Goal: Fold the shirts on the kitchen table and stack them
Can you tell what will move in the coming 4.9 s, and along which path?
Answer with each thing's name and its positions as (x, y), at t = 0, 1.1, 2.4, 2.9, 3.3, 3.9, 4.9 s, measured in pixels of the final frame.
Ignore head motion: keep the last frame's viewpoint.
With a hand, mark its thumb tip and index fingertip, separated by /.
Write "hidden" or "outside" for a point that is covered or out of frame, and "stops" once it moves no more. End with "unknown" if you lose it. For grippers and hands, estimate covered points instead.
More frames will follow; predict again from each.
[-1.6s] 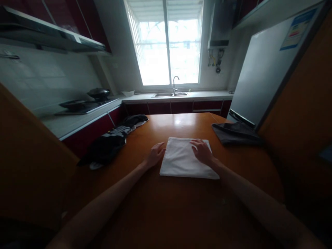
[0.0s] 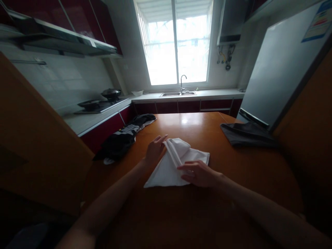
white shirt: (175, 165) (187, 148) hidden (135, 85) (126, 141) stops
dark gray printed T-shirt: (247, 135) (247, 135) (247, 135) (247, 135) (247, 135) (252, 133) (184, 154)
left hand: (166, 142)/(168, 137) (149, 141)/(155, 138) unknown
right hand: (185, 172)/(179, 169) (228, 132)/(226, 129) (231, 134)/(231, 132) (224, 138)/(223, 136) (225, 137)/(223, 135) (228, 138)/(228, 141) (204, 152)/(200, 149)

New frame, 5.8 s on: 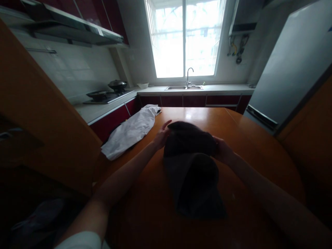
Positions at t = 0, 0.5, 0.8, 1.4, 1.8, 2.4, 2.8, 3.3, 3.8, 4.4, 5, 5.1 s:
dark gray printed T-shirt: (191, 166) (193, 161) (195, 162) (194, 148) (195, 147) (204, 153) (199, 153) (195, 155) (176, 139) (153, 120) stops
left hand: (172, 128)/(173, 122) (211, 218)/(225, 191) (203, 202)/(213, 202) (158, 130)/(159, 126) (178, 140)/(179, 141) (189, 150)/(188, 140) (168, 139)/(168, 137) (167, 134)/(167, 132) unknown
right hand: (207, 138)/(206, 143) (220, 134)/(223, 132) (223, 134)/(224, 131) (240, 133)/(239, 131) (240, 132)/(238, 131) (243, 135)/(241, 135) (246, 137)/(245, 136) (245, 134)/(242, 133) (240, 134)/(237, 136) (206, 142)/(206, 136) unknown

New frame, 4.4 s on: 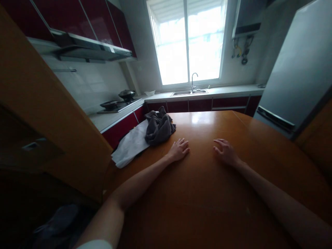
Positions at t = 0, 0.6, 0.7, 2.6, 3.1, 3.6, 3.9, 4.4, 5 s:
dark gray printed T-shirt: (159, 127) (159, 127) (159, 127) (191, 142) (203, 141) (238, 130) (217, 134) (194, 144) (195, 142)
left hand: (189, 148)/(188, 141) (196, 147)/(194, 140) (196, 147)/(194, 140) (178, 137)/(178, 132) (192, 141)/(193, 136) (223, 132)/(224, 127) (184, 124)/(186, 122) (176, 134)/(178, 132) (186, 145)/(184, 140)

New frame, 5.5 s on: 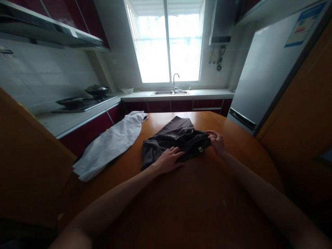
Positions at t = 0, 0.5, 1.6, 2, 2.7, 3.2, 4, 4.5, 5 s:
dark gray printed T-shirt: (174, 140) (174, 140) (184, 149) (182, 151) (192, 156) (190, 158) (189, 160) (189, 147) (189, 142)
left hand: (184, 162)/(185, 152) (157, 157)/(164, 154) (171, 160)/(175, 156) (173, 157)/(175, 149) (178, 133)/(180, 134) (172, 134)/(170, 132) (170, 139)/(171, 132) (167, 128)/(169, 124) (177, 186)/(183, 177)
right hand: (209, 136)/(206, 132) (208, 136)/(204, 134) (235, 137)/(231, 136) (209, 135)/(210, 135) (222, 139)/(227, 141) (227, 143)/(227, 143) (206, 135)/(206, 137) (208, 123)/(209, 123) (217, 159)/(209, 154)

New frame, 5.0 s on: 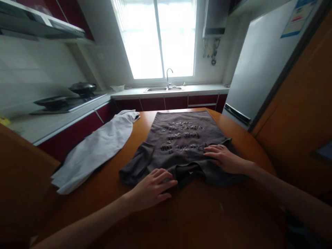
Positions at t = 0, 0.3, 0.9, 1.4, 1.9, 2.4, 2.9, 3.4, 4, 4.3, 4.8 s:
dark gray printed T-shirt: (183, 143) (183, 143) (184, 147) (182, 150) (184, 152) (185, 154) (185, 154) (184, 154) (188, 154) (187, 154) (186, 158)
left hand: (170, 193)/(177, 183) (174, 185)/(178, 183) (171, 198)/(178, 188) (168, 198)/(174, 193) (147, 169)/(149, 157) (111, 149)/(113, 140) (179, 218)/(187, 202) (182, 212)/(186, 207) (155, 212)/(164, 199) (147, 212)/(159, 205) (166, 185)/(171, 168)
right hand: (213, 159)/(204, 155) (218, 155)/(218, 157) (252, 171)/(250, 164) (231, 180)/(227, 183) (198, 171)/(201, 175) (192, 167)/(191, 171) (194, 162)/(191, 152) (209, 208)/(208, 198) (228, 212)/(218, 201) (234, 207)/(232, 213) (213, 184)/(207, 167)

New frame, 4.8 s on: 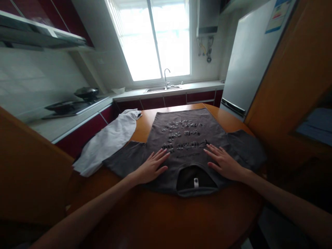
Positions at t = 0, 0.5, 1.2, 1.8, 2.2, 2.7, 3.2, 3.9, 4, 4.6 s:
left hand: (168, 165)/(172, 151) (176, 151)/(179, 140) (168, 121)/(164, 119) (162, 117)/(159, 115) (163, 115)/(159, 113) (182, 136)/(181, 128) (180, 146)/(180, 138) (175, 130)/(172, 126) (174, 130)/(170, 125) (148, 141)/(148, 137)
right hand: (208, 161)/(202, 149) (197, 151)/(193, 140) (193, 120)/(195, 117) (199, 112)/(202, 110) (199, 110)/(203, 108) (187, 128)/(187, 123) (185, 141)/(185, 133) (185, 146)/(185, 140) stops

